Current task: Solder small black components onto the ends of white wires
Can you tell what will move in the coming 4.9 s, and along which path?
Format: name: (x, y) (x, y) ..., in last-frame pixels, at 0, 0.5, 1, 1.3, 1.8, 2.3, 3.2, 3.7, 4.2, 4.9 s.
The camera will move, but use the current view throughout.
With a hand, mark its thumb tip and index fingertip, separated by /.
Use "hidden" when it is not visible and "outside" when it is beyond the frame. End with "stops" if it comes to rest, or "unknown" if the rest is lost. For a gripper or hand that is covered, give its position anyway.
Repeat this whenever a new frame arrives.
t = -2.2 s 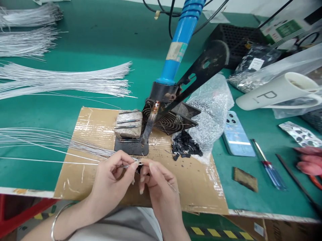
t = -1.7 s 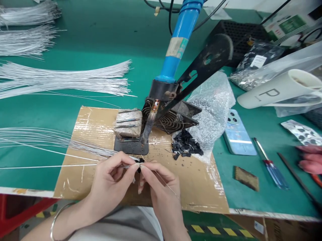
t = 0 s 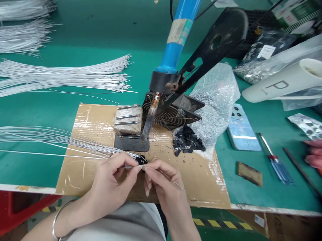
pair of white wires: (70, 156) (70, 158) (70, 157) (70, 158) (70, 161) (71, 163) (72, 159) (72, 160) (73, 158) (76, 155)
thin solder wire: (167, 177) (166, 177) (167, 176) (167, 177) (165, 178) (162, 178) (195, 175) (202, 177) (171, 175) (168, 178)
small black component: hidden hidden hidden hidden hidden hidden (179, 152) (177, 156) (145, 159) (141, 159)
left hand: (135, 165)/(136, 174) (135, 164)/(136, 175) (135, 166)/(137, 175) (135, 166)/(137, 175) (136, 164)/(136, 174) (137, 162)/(135, 173) (133, 157)/(136, 163) (131, 157)/(135, 163) (133, 158)/(136, 162) (136, 159)/(138, 166)
right hand: (146, 166)/(144, 175) (148, 166)/(144, 172) (147, 167)/(146, 176) (148, 167)/(147, 177) (148, 167)/(145, 173) (145, 166)/(142, 169) (179, 152)/(182, 151) (179, 154)/(178, 152) (148, 156)/(147, 155) (144, 160)/(142, 159)

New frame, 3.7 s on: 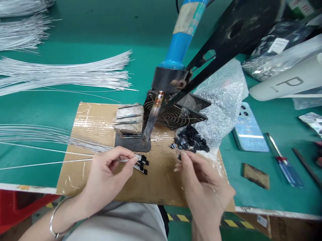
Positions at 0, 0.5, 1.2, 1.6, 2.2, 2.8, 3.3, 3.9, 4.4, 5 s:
pair of white wires: (70, 161) (72, 159) (74, 156) (74, 155) (72, 148) (71, 143) (72, 142) (71, 141) stops
thin solder wire: (206, 179) (173, 178) (170, 181) (170, 182) (170, 182) (169, 182) (172, 176) stops
small black component: (180, 157) (146, 160) (142, 160) (143, 160) (141, 157) (143, 150) (145, 146) stops
left hand: (132, 158)/(136, 164) (133, 159)/(137, 163) (137, 160)/(139, 168) (137, 161)/(138, 168) (137, 156)/(137, 162) (136, 148)/(136, 154) (137, 144)/(138, 149) stops
right hand: (182, 155)/(181, 153) (149, 158)/(148, 157) (145, 161)/(144, 160) (145, 161)/(144, 160) (166, 163)/(160, 153) (152, 162)/(155, 171) (154, 156)/(157, 166) stops

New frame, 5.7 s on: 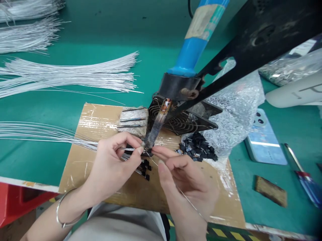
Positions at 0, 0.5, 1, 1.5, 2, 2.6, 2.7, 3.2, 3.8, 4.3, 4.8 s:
right hand: (158, 162)/(162, 174) (158, 162)/(161, 174) (157, 162)/(160, 173) (158, 161)/(160, 173) (158, 160)/(160, 174) (155, 161)/(158, 172) (156, 161)/(158, 171) (156, 161)/(158, 172) (155, 162)/(158, 172) (155, 161)/(156, 170) (154, 162)/(156, 169)

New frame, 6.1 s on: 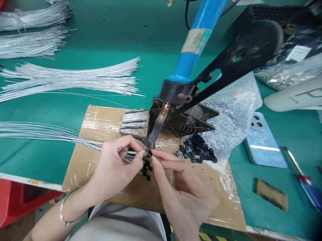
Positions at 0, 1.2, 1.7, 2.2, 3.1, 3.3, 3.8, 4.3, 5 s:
thin solder wire: hidden hidden hidden hidden (173, 217) (173, 210) (173, 206) (194, 205) (165, 194)
pair of white wires: hidden hidden hidden outside (52, 162) (56, 164) (59, 169) (83, 150) (73, 143)
left hand: (142, 152)/(143, 157) (96, 116)/(103, 110) (106, 99)/(106, 93) (72, 153)/(72, 162) (98, 174)/(106, 179) (95, 174)/(109, 178) (101, 169)/(112, 177) (66, 126)/(60, 136) (136, 178)/(142, 184)

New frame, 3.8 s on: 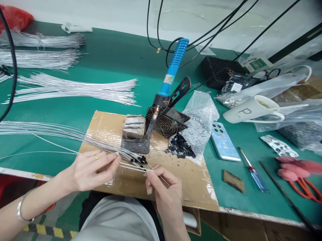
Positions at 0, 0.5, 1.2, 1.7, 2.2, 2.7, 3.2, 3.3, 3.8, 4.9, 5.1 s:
thin solder wire: (166, 181) (180, 181) (159, 175) (160, 171) (164, 169) (162, 166) stops
pair of white wires: (78, 153) (95, 142) (88, 136) (93, 138) (93, 141) stops
left hand: (110, 158)/(119, 163) (80, 124)/(72, 133) (137, 165)/(142, 170) (141, 160)/(140, 168) (141, 154)/(139, 161) (141, 154)/(138, 162) (141, 157)/(138, 166) (141, 158)/(138, 167) (139, 157)/(138, 166) (140, 156)/(139, 164) (141, 155)/(139, 162)
right hand: (148, 169)/(149, 185) (164, 170)/(163, 182) (145, 165)/(143, 174) (147, 160)/(146, 170) (155, 155)/(147, 158) (146, 157)/(144, 157) (148, 157)/(146, 163) (147, 158)/(146, 165) (149, 156)/(146, 162) (148, 155)/(145, 161) (151, 154)/(145, 156)

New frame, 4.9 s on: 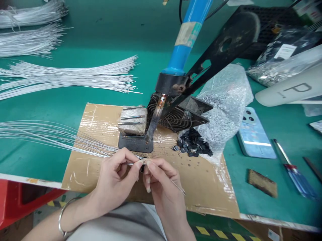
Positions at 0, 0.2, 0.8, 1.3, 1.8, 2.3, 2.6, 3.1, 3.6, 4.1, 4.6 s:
thin solder wire: (168, 178) (168, 177) (168, 178) (170, 178) (173, 177) (169, 179) (169, 180) (170, 179) (170, 179) (209, 177) (202, 177)
left hand: (138, 160)/(138, 170) (139, 159)/(138, 168) (137, 159)/(137, 170) (137, 162)/(139, 170) (138, 163)/(140, 172) (138, 161)/(139, 171) (138, 160)/(138, 171) (137, 162)/(138, 173) (138, 161)/(137, 171) (134, 157)/(136, 159) (135, 157)/(136, 163)
right hand: (148, 161)/(145, 167) (152, 160)/(144, 160) (146, 162)/(143, 163) (147, 165)/(145, 168) (148, 165)/(146, 171) (149, 163)/(144, 165) (148, 165)/(144, 165) (148, 163)/(146, 169) (147, 163)/(143, 167) (190, 151)/(182, 150) (179, 150)/(179, 151)

